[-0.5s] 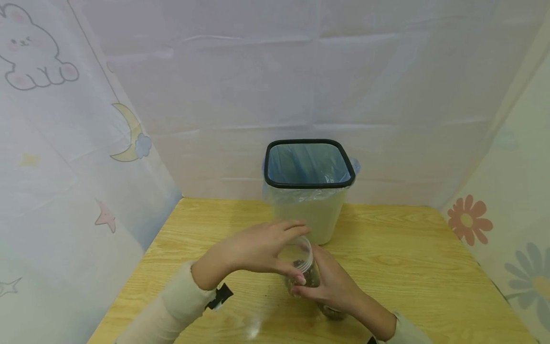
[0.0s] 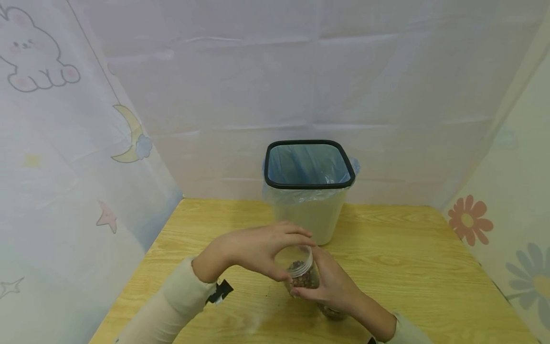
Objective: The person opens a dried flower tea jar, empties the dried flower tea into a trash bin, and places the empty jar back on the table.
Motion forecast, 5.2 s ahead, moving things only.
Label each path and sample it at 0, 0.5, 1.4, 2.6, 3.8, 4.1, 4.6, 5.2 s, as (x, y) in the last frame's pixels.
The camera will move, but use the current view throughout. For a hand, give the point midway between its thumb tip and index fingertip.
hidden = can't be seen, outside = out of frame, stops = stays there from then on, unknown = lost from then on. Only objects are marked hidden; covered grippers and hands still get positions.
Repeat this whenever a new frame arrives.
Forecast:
clear jar of dried flower tea: (302, 272) (302, 272) (302, 272) (302, 272) (307, 265) (312, 261) (324, 252) (338, 241)
clear round jar lid: (295, 254) (295, 253) (296, 253) (295, 254) (276, 244) (269, 245) (262, 247) (255, 261)
left hand: (309, 264) (314, 261) (312, 261) (312, 263) (293, 247) (287, 248) (278, 251) (269, 263)
right hand: (299, 265) (299, 265) (300, 266) (298, 267) (308, 265) (314, 261) (327, 253) (342, 241)

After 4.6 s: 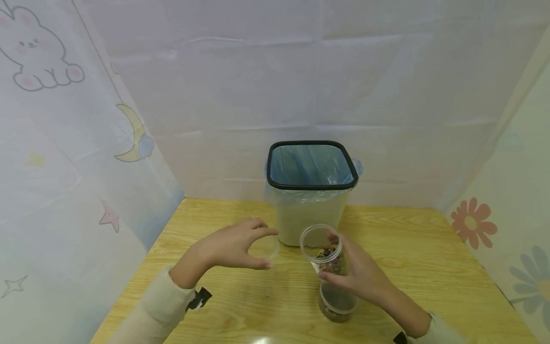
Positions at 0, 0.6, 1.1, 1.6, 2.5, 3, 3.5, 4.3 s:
clear jar of dried flower tea: (326, 253) (340, 242) (352, 233) (360, 225) (370, 207) (372, 192) (373, 177) (368, 160)
clear round jar lid: (264, 247) (257, 261) (246, 264) (237, 269) (232, 274) stops
left hand: (280, 251) (271, 264) (260, 268) (250, 272) (243, 278) (245, 282) stops
right hand: (329, 254) (345, 242) (357, 234) (365, 227) (375, 212) (380, 198) (384, 182) (379, 164)

